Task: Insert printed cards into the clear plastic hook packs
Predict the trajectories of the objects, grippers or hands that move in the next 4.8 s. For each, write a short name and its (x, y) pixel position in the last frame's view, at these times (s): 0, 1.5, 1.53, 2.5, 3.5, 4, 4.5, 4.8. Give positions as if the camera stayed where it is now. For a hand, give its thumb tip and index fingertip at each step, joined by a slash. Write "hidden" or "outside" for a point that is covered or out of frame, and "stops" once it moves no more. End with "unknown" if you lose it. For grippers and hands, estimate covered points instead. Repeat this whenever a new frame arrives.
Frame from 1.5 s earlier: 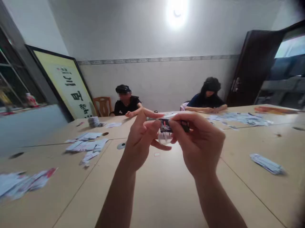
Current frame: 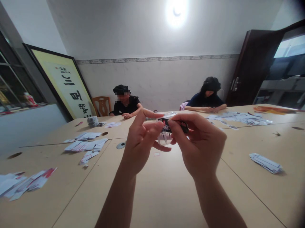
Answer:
black printed label: (172, 125) (162, 123) (162, 123) (167, 124) (170, 124) stops
left hand: (165, 121)/(161, 120) (160, 117)/(156, 118) (160, 117)/(156, 118) (155, 114)/(158, 117) (159, 117)/(161, 118) (162, 117)/(161, 119) (162, 116)/(161, 119) (166, 117)/(161, 119)
right hand: (172, 124)/(170, 123) (172, 122)/(165, 127) (172, 122)/(166, 127) (168, 121)/(168, 122) stops

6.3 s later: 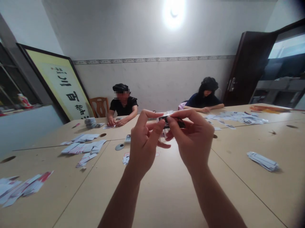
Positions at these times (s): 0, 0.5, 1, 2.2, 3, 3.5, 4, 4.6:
clear plastic hook pack: (166, 129) (163, 128) (163, 127) (167, 132) (164, 127) (161, 122) (155, 118) (153, 127)
black printed label: (171, 122) (168, 121) (164, 119) (167, 123) (163, 118) (160, 114) (155, 113) (153, 124)
left hand: (169, 119)/(162, 120) (165, 118)/(159, 119) (163, 117)/(156, 117) (163, 122)/(156, 122) (160, 116)/(152, 117) (160, 120)/(152, 113) (152, 117)/(150, 111) (153, 126)/(150, 123)
right hand: (169, 121)/(171, 120) (168, 119)/(168, 118) (165, 117)/(171, 117) (177, 116)/(182, 123) (172, 111)/(179, 109) (168, 109)/(168, 110) (163, 118)/(161, 107) (149, 128)/(158, 117)

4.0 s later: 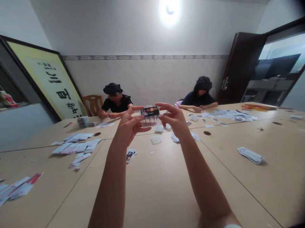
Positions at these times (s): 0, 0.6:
clear plastic hook pack: (150, 116) (149, 125)
black printed label: (150, 111) (149, 122)
left hand: (147, 115)/(145, 109) (148, 124)/(145, 121)
right hand: (158, 116)/(155, 105) (145, 127)/(154, 115)

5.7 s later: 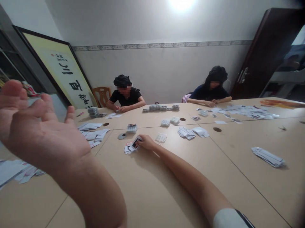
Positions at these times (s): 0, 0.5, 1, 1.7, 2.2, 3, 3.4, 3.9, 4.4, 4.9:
black printed label: (136, 143) (145, 116) (152, 110) (153, 108) (154, 118) (164, 124) (166, 124) (166, 124) (167, 121) (162, 124)
white backing paper: (137, 142) (148, 114) (154, 108) (156, 107) (156, 119) (164, 121) (165, 120) (166, 119) (166, 116) (163, 123)
right hand: (134, 142)/(136, 142) (142, 116)/(144, 116) (148, 113)/(146, 109) (150, 109)/(149, 107) (168, 96)/(153, 110) (160, 106)/(163, 111) (162, 104)/(166, 111) (163, 103)/(167, 110) (164, 100)/(169, 108) (157, 111)/(161, 107)

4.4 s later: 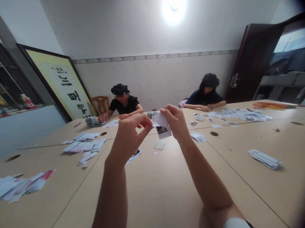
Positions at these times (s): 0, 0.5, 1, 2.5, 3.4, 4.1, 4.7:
white backing paper: (162, 124) (159, 131) (159, 129) (163, 124) (165, 122) (167, 121) (168, 120)
left hand: (152, 124)/(151, 128) (152, 125)/(152, 129) (151, 126)/(152, 132) (152, 133)/(152, 137) (152, 136)/(153, 140) (152, 136)/(152, 140) (147, 135)/(146, 139)
right hand: (159, 109)/(164, 116) (152, 119)/(156, 116) (155, 117)/(159, 111) (160, 112)/(166, 107) (165, 110)/(170, 106) (168, 110)/(171, 106) (168, 110)/(171, 106)

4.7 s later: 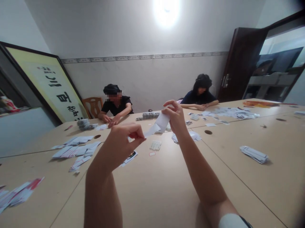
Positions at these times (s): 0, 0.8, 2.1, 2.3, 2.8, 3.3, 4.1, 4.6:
black printed label: (152, 131) (128, 132) (144, 128) (147, 131) (150, 127) (151, 117) stops
white backing paper: (163, 121) (193, 113) hidden hidden hidden hidden hidden hidden
left hand: (142, 137)/(142, 141) (131, 131)/(123, 129) (146, 130)/(145, 125) (150, 132)/(144, 122) (153, 131)/(149, 119) (147, 117)/(144, 115) (146, 116)/(142, 116) (143, 115)/(142, 114)
right hand: (163, 111)/(166, 106) (199, 106)/(201, 107) (151, 124)/(153, 118) (147, 133)/(144, 126) (156, 122)/(153, 124) (157, 115)/(158, 116) (155, 113)/(156, 116) (154, 114)/(157, 118)

